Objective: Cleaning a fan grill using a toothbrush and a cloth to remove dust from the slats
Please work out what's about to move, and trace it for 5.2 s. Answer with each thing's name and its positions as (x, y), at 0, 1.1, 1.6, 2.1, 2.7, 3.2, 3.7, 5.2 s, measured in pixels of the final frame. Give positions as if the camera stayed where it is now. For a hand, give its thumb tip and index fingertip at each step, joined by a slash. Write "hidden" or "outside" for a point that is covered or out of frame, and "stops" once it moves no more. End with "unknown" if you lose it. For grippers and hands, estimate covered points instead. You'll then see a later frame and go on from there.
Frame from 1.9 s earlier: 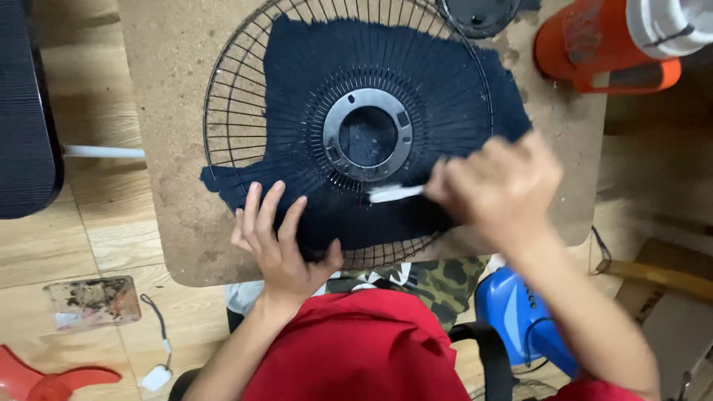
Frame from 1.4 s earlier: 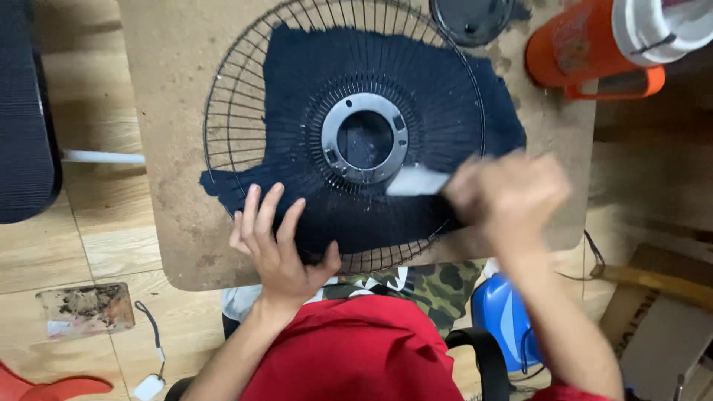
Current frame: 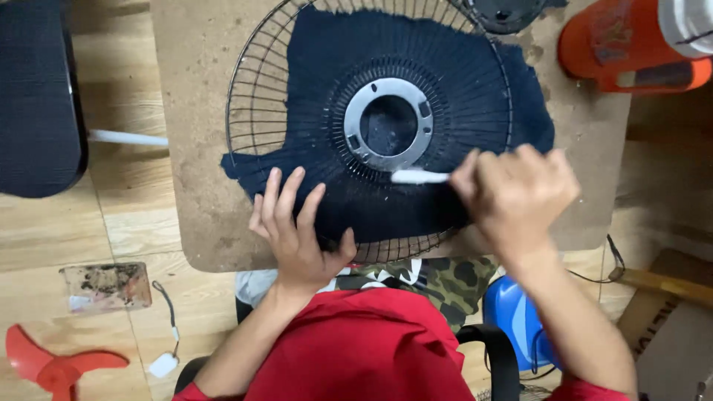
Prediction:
white toothbrush: (440, 177) (406, 180) (368, 199) (340, 216) (358, 173) (335, 196) (332, 201) (354, 156)
left hand: (353, 230)/(323, 188) (313, 226)/(309, 189) (300, 239)/(304, 192) (301, 258)/(302, 192) (300, 253)/(300, 195) (302, 252)/(301, 194) (301, 250)/(301, 194) (293, 248)/(280, 195)
right hand: (462, 171)/(477, 202) (426, 160)/(442, 183) (397, 165)/(416, 186) (367, 162)/(386, 182) (371, 118)/(392, 149) (338, 135)/(364, 154) (336, 145)/(360, 162) (371, 103)/(393, 136)

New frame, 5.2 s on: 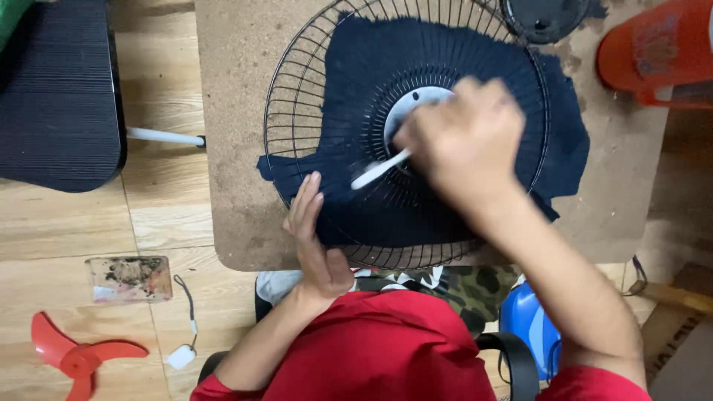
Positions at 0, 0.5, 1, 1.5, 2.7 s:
white toothbrush: (393, 162) (368, 190) (387, 190) (415, 158) (445, 193)
right hand: (414, 109)/(435, 143) (392, 137)/(414, 157) (401, 144)/(420, 163) (423, 114)/(441, 133) (470, 152)/(489, 182)

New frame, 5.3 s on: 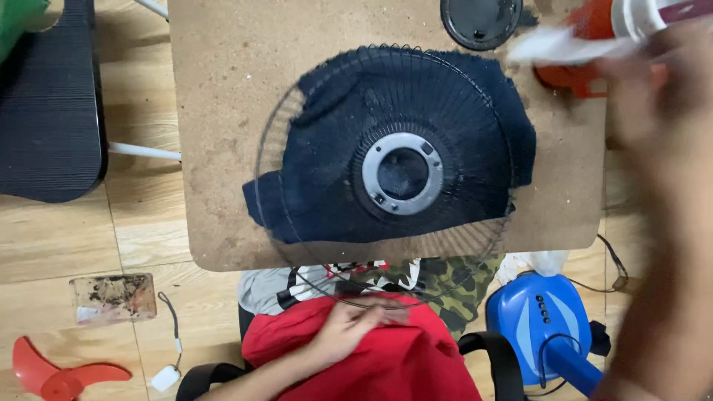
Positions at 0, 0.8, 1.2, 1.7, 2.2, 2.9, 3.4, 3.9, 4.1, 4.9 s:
black wire fan grill: (393, 175) (399, 179) (397, 179) (393, 183) (401, 187) stops
white toothbrush: hidden (436, 141) (413, 192) (404, 198) (412, 166) (431, 141) (421, 141) (389, 146) (391, 153) (380, 162)
left hand: (380, 307)/(400, 308) (387, 308)/(400, 296) (385, 304)/(401, 295) (383, 304)/(398, 296) (361, 305)/(378, 306) (362, 308)/(370, 308) (362, 305)/(371, 305) (358, 301)/(373, 303) stops

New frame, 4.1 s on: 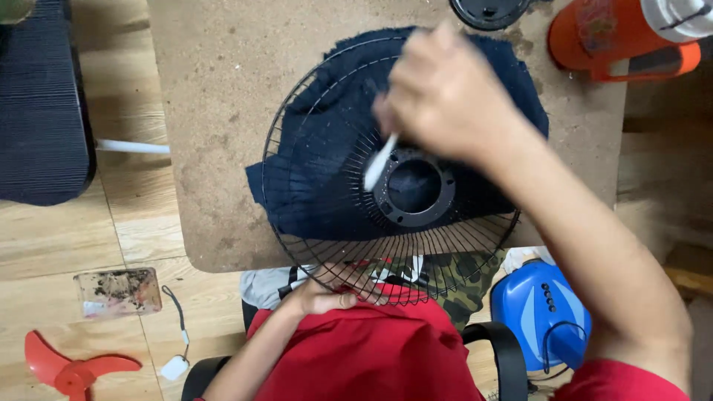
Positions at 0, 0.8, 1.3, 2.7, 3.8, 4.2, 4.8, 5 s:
white toothbrush: (389, 147) (377, 156) (373, 203) (393, 87) (363, 225) (389, 251) (468, 231) (444, 275)
right hand: (364, 103)/(405, 115) (378, 101)/(414, 124) (387, 139)/(410, 151) (406, 59)/(431, 91) (381, 165)/(408, 196) (412, 209)/(436, 237) (481, 215)/(487, 244) (482, 240)/(489, 273)

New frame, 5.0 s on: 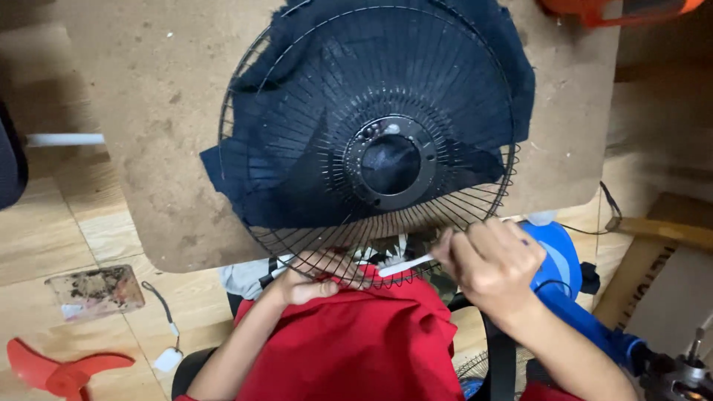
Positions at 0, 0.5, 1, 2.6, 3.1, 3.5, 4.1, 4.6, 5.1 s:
black wire fan grill: (380, 154) (372, 152) (371, 154) (335, 131) (341, 141) (342, 145) (342, 147) (346, 143) (349, 145)
white toothbrush: (426, 260) (473, 215) (510, 193) (712, 4) (509, 147) (478, 168) (418, 230) (471, 162) (451, 171)
left hand: (346, 292)/(358, 285) (346, 290)/(357, 286) (337, 292)/(355, 289) (212, 260)/(220, 233) (256, 247)/(237, 222) stops
right hand: (464, 221)/(472, 253) (518, 197)/(517, 230) (535, 176)/(537, 212) (692, 74)/outside (534, 135)/(536, 161) (515, 146)/(525, 180) (472, 180)/(484, 209) (503, 148)/(525, 156) (494, 142)/(502, 175)

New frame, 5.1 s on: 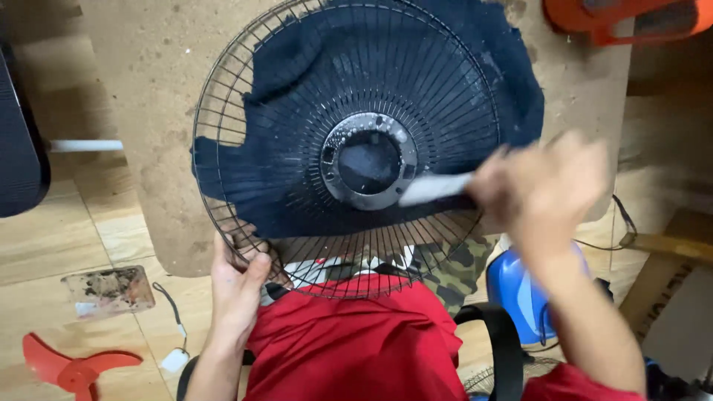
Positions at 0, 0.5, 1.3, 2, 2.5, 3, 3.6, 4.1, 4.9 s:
white toothbrush: (457, 184) (450, 193) (460, 121) (447, 208) (423, 227) (455, 207) (434, 255) (445, 235) (424, 261)
right hand: (501, 156)/(508, 189) (498, 142)/(518, 179) (462, 71)/(500, 90) (478, 148)/(489, 165) (463, 158)/(486, 181) (486, 158)/(508, 188) (485, 210)/(488, 223) (499, 210)/(498, 240) (469, 241)/(501, 241)

